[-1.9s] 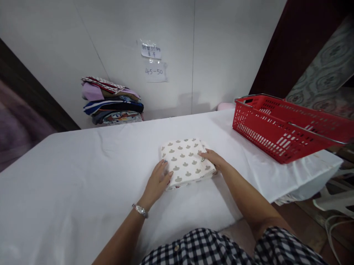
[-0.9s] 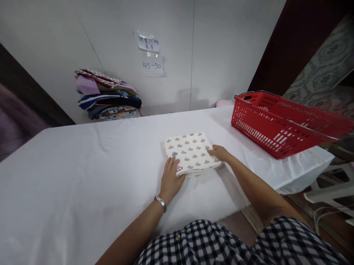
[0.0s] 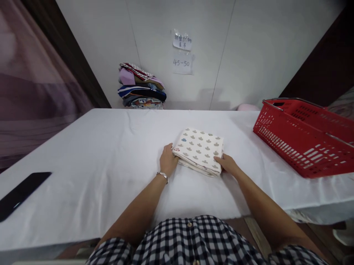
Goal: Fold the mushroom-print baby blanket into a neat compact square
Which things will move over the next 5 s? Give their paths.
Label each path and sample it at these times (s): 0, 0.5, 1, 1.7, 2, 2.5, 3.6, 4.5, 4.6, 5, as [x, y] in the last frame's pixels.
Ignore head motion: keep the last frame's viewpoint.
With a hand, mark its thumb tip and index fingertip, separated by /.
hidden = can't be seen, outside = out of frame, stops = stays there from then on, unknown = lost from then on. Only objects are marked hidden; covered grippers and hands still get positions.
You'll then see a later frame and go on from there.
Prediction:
cream mushroom-print baby blanket: [200, 151] [198, 152] [196, 150] [186, 152] [180, 151] [181, 148] [172, 150] stops
left hand: [177, 155]/[173, 144] [176, 157]/[173, 148] [168, 154]/[171, 149] [157, 149]/[159, 143] [153, 144]/[155, 139] [185, 167]/[184, 160] [136, 162]/[144, 159] [181, 178]/[183, 167] [181, 178]/[183, 167] [178, 178]/[184, 167]
right hand: [214, 157]/[216, 159] [214, 157]/[216, 159] [214, 158]/[215, 158] [218, 144]/[217, 143] [208, 147]/[207, 146] [204, 147]/[207, 150] [190, 176]/[193, 159] [199, 140]/[196, 134] stops

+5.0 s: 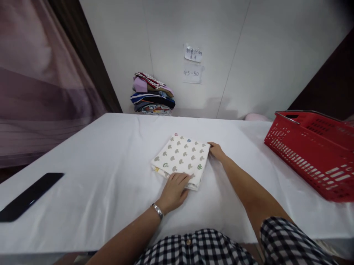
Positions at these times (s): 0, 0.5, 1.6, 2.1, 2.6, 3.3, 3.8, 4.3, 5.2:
cream mushroom-print baby blanket: [182, 159] [184, 158] [186, 161] [188, 161] [187, 162] [183, 160] [182, 159] [184, 165] [187, 166]
left hand: [187, 189]/[193, 177] [157, 169]/[165, 164] [164, 180]/[168, 178] [177, 167]/[176, 157] [182, 151]/[178, 142] unknown
right hand: [210, 149]/[206, 144] [191, 185]/[187, 178] [205, 184]/[197, 180] [184, 190]/[182, 174] [183, 194]/[182, 176] [187, 158]/[193, 149] [196, 160]/[200, 151] [200, 153]/[198, 146] [202, 165]/[205, 154]

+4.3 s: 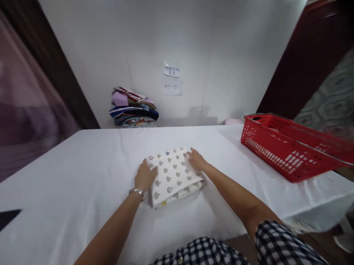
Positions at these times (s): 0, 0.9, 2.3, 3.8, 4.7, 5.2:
cream mushroom-print baby blanket: [173, 174] [176, 174] [176, 161] [176, 159] stops
right hand: [187, 160]/[185, 153] [190, 171]/[192, 160] [186, 181]/[178, 176] [201, 166]/[201, 159] [200, 172]/[199, 161] [199, 169]/[199, 161]

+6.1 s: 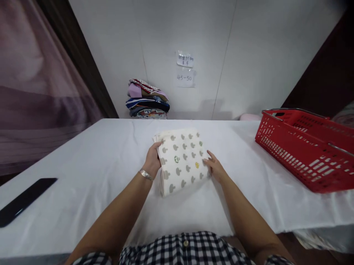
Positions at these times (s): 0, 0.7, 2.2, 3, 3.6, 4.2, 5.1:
cream mushroom-print baby blanket: [181, 160] [176, 167] [188, 160] [188, 158] [192, 160] stops
left hand: [162, 144]/[167, 141] [154, 163]/[156, 160] [169, 161]/[168, 164] [173, 148]/[172, 151] [170, 142]/[171, 146] [168, 144]/[167, 148] [168, 144]/[170, 145]
right hand: [204, 159]/[206, 151] [198, 158]/[200, 149] [175, 175]/[169, 173] [175, 171]/[171, 169] [198, 140]/[199, 139] [201, 140]/[201, 142] [202, 140]/[202, 143]

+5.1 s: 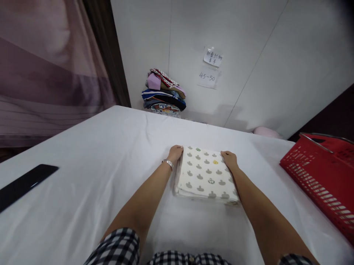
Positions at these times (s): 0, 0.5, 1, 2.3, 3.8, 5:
left hand: [184, 148]/[184, 149] [185, 162]/[180, 152] [185, 167]/[176, 157] [179, 170]/[179, 169] [181, 175]/[179, 169] [180, 166]/[178, 163]
right hand: [221, 151]/[220, 154] [224, 168]/[227, 162] [225, 177]/[227, 170] [190, 190]/[185, 187] [194, 183]/[192, 180] [184, 201]/[176, 193]

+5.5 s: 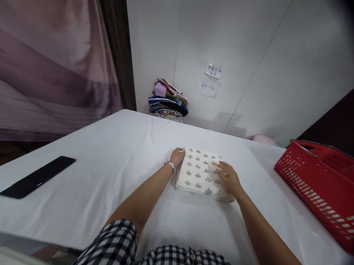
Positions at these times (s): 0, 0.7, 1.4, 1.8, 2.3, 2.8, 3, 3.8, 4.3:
left hand: [187, 152]/[183, 150] [186, 150]/[185, 149] [185, 149]/[183, 152] [186, 149]/[183, 151] [184, 148]/[182, 148] [183, 149]/[181, 149] [183, 149]/[182, 149] [182, 149]/[182, 149] [193, 157]/[195, 153]
right hand: [218, 169]/[216, 165] [219, 153]/[220, 151] [215, 152]/[213, 155] [213, 153]/[212, 158] [187, 160]/[185, 151] [186, 160]/[185, 152] [181, 176]/[179, 164] [179, 196]/[173, 184] [178, 193]/[173, 181]

